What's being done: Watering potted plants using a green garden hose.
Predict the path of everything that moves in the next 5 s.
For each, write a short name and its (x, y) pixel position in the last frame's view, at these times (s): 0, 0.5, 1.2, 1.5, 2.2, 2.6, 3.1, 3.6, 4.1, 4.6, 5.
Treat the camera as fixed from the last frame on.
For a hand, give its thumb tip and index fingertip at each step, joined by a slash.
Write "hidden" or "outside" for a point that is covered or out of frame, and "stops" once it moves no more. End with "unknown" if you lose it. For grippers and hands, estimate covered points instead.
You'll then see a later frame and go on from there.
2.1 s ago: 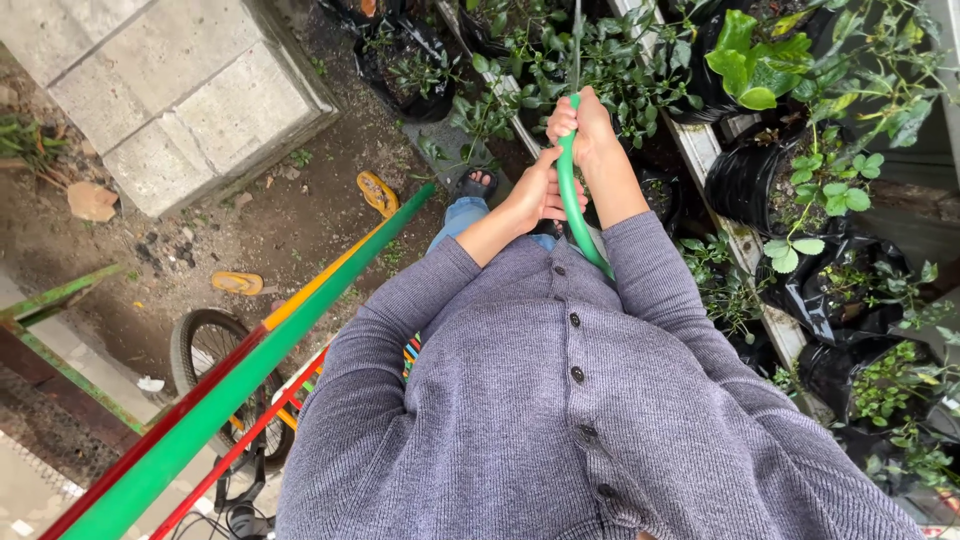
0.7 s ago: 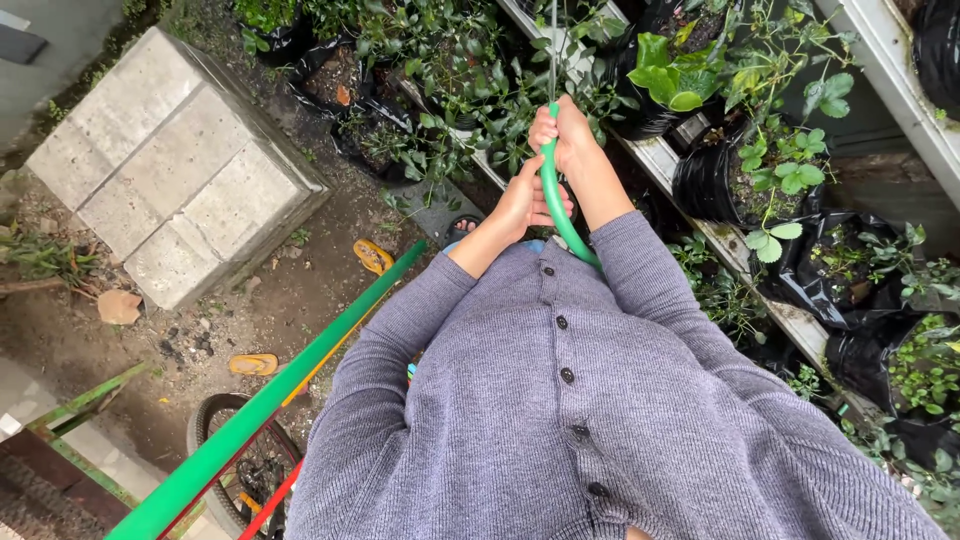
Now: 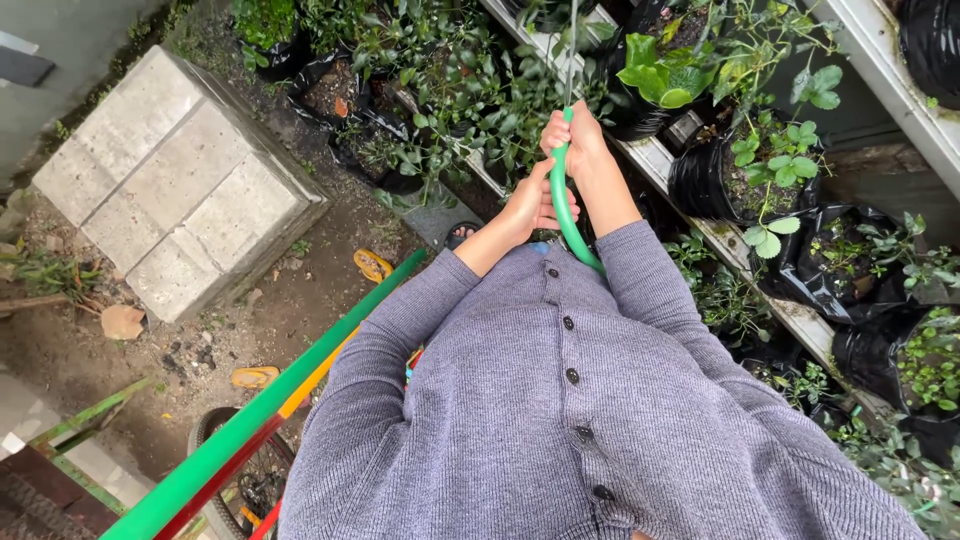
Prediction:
green garden hose: (559, 197) (569, 189) (571, 184) (562, 183) (546, 183) (545, 181) (550, 179) (567, 185) (599, 206) (595, 206) (591, 200)
left hand: (549, 157)/(572, 198) (560, 145)/(582, 189) (562, 143)/(584, 188) (554, 144)/(577, 187) (533, 145)/(561, 187) (533, 144)/(559, 185) (539, 142)/(564, 183) (564, 145)/(581, 190) (609, 164)/(613, 211) (602, 166)/(609, 212) (600, 166)/(607, 210)
right hand: (583, 96)/(566, 118) (587, 88)/(579, 108) (581, 88)/(576, 103) (573, 88)/(563, 103) (545, 92)/(539, 106) (550, 87)/(539, 102) (560, 85)/(549, 100) (602, 93)/(582, 109) (651, 126)/(633, 142) (637, 126)/(624, 142) (636, 127)/(619, 143)

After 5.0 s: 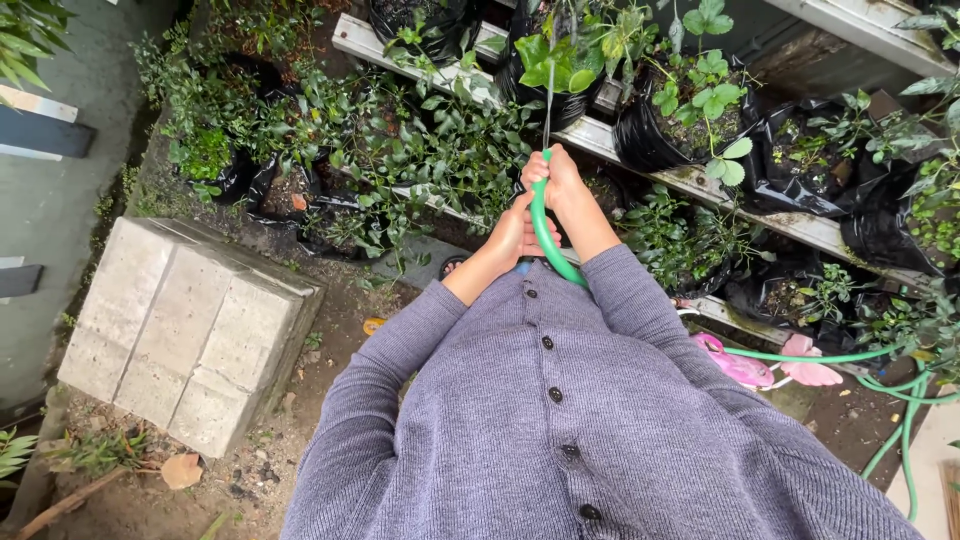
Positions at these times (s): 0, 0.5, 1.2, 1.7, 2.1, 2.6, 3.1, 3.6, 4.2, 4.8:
green garden hose: (538, 220) (538, 221) (536, 219) (537, 222) (536, 225) (536, 224) (556, 238) (594, 269) (591, 259) (580, 258)
left hand: (529, 191)/(553, 226) (528, 188)/(552, 224) (527, 187)/(549, 223) (528, 189)/(550, 226) (528, 192)/(549, 229) (531, 193)/(551, 229) (554, 200)/(569, 240) (604, 226)/(612, 267) (600, 236)/(602, 269) (585, 232)/(592, 269)
right hand: (558, 140)/(546, 161) (557, 142)/(545, 161) (555, 140)/(545, 160) (547, 144)/(545, 161) (543, 151)/(545, 162) (548, 148)/(540, 165) (578, 160)/(577, 178) (621, 197)/(622, 211) (606, 190)/(608, 204) (593, 192)/(597, 205)

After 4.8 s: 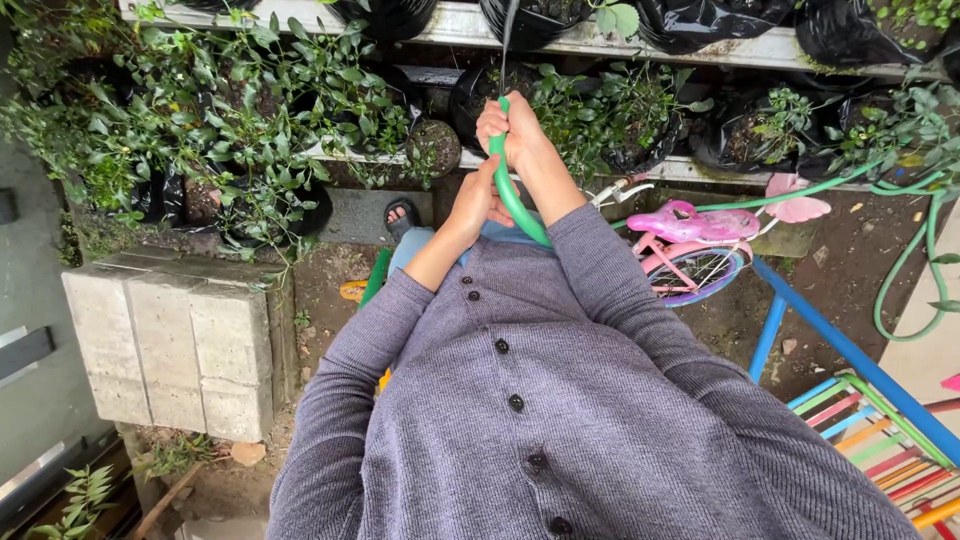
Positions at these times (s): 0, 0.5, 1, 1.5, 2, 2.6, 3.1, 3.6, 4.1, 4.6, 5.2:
green garden hose: (502, 180) (504, 178) (506, 177) (501, 174) (505, 169) (499, 162) (498, 160) (495, 156) (500, 161) (501, 151) (527, 148)
left hand: (492, 154)/(515, 190) (494, 149)/(516, 186) (496, 146)/(516, 185) (490, 143)/(511, 180) (492, 138)/(514, 177) (486, 135)/(509, 174) (486, 130)/(509, 170) (482, 131)/(508, 168) (489, 129)/(510, 167) (488, 127)/(514, 164) (522, 107)/(534, 156)
right hand: (498, 94)/(504, 110) (511, 93)/(513, 106) (520, 91)/(517, 105) (517, 91)/(510, 103) (517, 73)/(513, 87) (507, 72)/(504, 86) (504, 80)/(505, 90) (495, 74)/(497, 86) (517, 81)/(510, 90) (498, 64)/(501, 78) (555, 51)/(554, 66)

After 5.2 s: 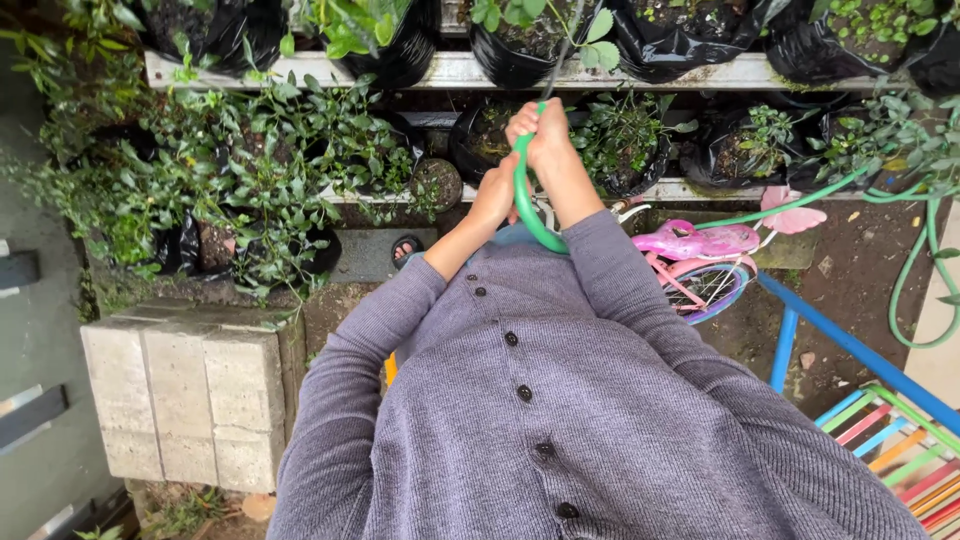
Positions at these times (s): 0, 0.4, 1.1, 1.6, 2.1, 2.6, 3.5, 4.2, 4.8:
green garden hose: (521, 186) (586, 196) (592, 219) (583, 222) (566, 233) (556, 244) (532, 238) (522, 225) (519, 178)
left hand: (512, 150)/(527, 194) (603, 137)/(593, 186) (604, 174)/(593, 221) (596, 176)/(587, 222) (573, 190)/(570, 235) (563, 197)/(562, 240) (527, 194)/(535, 237) (515, 184)/(527, 227) (509, 127)/(523, 175)
right hand: (541, 97)/(541, 111) (622, 96)/(627, 111) (619, 124)/(621, 139) (619, 121)/(619, 138) (598, 133)/(596, 150) (590, 147)/(588, 161) (546, 132)/(548, 148) (533, 119)/(529, 139) (518, 73)/(525, 87)

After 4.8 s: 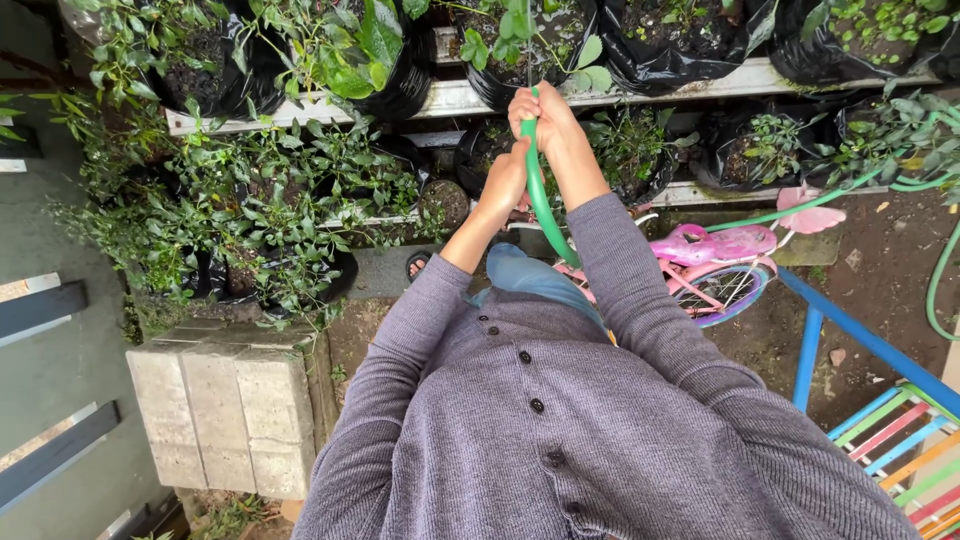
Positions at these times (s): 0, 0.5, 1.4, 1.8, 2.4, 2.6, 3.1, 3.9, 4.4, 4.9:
green garden hose: (534, 183) (527, 161) (499, 153) (491, 168) (434, 184) (407, 192) (386, 216) (405, 209) (421, 214) (440, 219)
left hand: (522, 136)/(538, 180) (511, 108)/(532, 154) (499, 192)/(532, 207) (485, 195)/(520, 223) (421, 206)/(472, 231) (395, 217)/(449, 239) (366, 236)/(421, 253) (377, 225)/(428, 246) (388, 225)/(438, 248) (406, 226)/(452, 253)
right hand: (528, 83)/(535, 96) (533, 60)/(527, 74) (493, 48)/(502, 58) (486, 60)/(490, 72) (400, 76)/(415, 86) (372, 89)/(383, 99) (353, 118)/(359, 129) (386, 117)/(388, 126) (405, 119)/(411, 127) (437, 120)/(438, 129)

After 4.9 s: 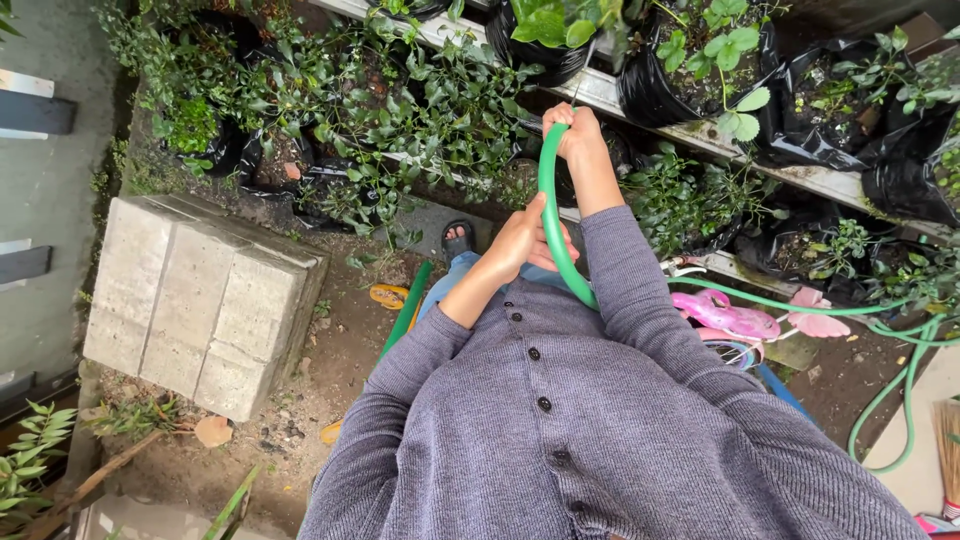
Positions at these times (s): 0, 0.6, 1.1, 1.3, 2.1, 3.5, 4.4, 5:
green garden hose: (546, 198) (559, 213) (554, 217) (554, 216) (643, 185) outside outside outside
left hand: (538, 193)/(566, 237) (552, 206)/(578, 251) (549, 210)/(575, 255) (549, 210)/(575, 254) (628, 205)/(639, 258) outside outside outside
right hand: (569, 102)/(571, 112) (579, 130)/(584, 138) (568, 135)/(575, 143) (571, 133)/(577, 140) (741, 33)/(724, 56) outside outside outside

